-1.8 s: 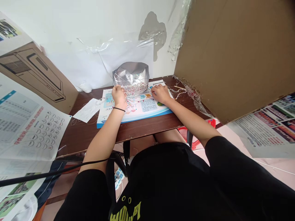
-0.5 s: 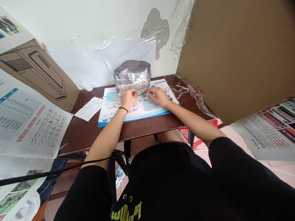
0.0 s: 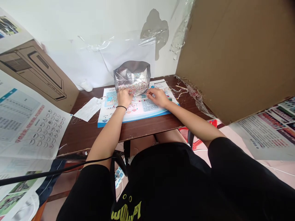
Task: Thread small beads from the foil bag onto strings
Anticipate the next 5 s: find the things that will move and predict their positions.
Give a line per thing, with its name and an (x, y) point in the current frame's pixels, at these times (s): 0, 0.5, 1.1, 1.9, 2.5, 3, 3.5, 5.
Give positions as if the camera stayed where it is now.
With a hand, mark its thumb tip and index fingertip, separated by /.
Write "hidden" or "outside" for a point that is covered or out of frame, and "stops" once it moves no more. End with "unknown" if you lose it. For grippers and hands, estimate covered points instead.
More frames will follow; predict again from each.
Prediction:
left hand: (131, 94)/(133, 94) (130, 95)/(132, 95) (128, 95)/(131, 96) (143, 95)/(143, 94) (143, 95)/(143, 94) (144, 94)/(145, 94) stops

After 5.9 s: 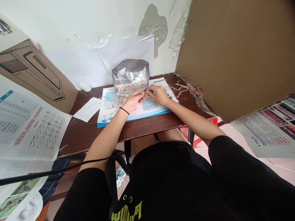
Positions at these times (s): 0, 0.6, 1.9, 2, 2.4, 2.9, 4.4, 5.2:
thin beading string: (146, 92) (144, 93) (138, 90) (138, 90) (147, 91) (144, 93) (147, 91) (141, 93)
left hand: (145, 93)/(145, 94) (145, 92)/(145, 95) (115, 84)/(115, 87) (116, 83)/(116, 88) (143, 87)/(141, 93) (144, 92)/(143, 96) (143, 89)/(143, 94) (136, 90)/(133, 94)
right hand: (148, 92)/(147, 94) (146, 94)/(143, 94) (154, 90)/(152, 91) (154, 89)/(152, 90) (156, 91)/(150, 91) (141, 98)/(141, 91) (151, 93)/(146, 92) (146, 94)/(147, 97)

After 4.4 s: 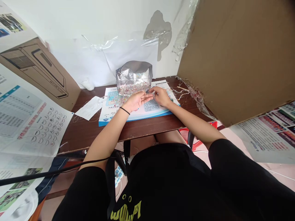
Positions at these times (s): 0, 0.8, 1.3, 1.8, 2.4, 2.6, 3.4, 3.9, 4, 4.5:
thin beading string: (149, 93) (143, 94) (145, 96) (151, 92) (149, 93) (149, 93) (148, 93) (147, 94) (146, 93) (140, 91)
left hand: (146, 90)/(145, 95) (138, 91)/(136, 94) (131, 95)/(130, 96) (148, 94)/(148, 93) (148, 95)/(149, 93) (148, 94)/(149, 93) (149, 93)/(148, 95) (147, 93)/(147, 96) (142, 91)/(143, 93) (118, 84)/(120, 85)
right hand: (154, 95)/(148, 94) (148, 96)/(149, 98) (147, 98)/(148, 99) (152, 90)/(152, 93) (152, 93)/(150, 95) (151, 93)/(150, 96) (150, 94)/(148, 96) (150, 95)/(147, 96) (152, 94)/(149, 95) (157, 92)/(154, 94)

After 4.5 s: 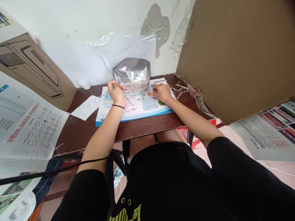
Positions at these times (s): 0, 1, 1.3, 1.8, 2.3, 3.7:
thin beading string: (137, 90) (144, 93) (145, 94) (144, 94) (144, 96) (147, 92)
left hand: (115, 82)/(117, 83) (143, 94)/(144, 96) (143, 94)/(144, 98) (142, 96)/(143, 98) (126, 92)/(128, 92) (147, 95)/(145, 95)
right hand: (156, 91)/(153, 92) (142, 96)/(141, 92) (146, 96)/(144, 95) (145, 96)/(142, 95) (148, 96)/(145, 99) (149, 91)/(147, 93)

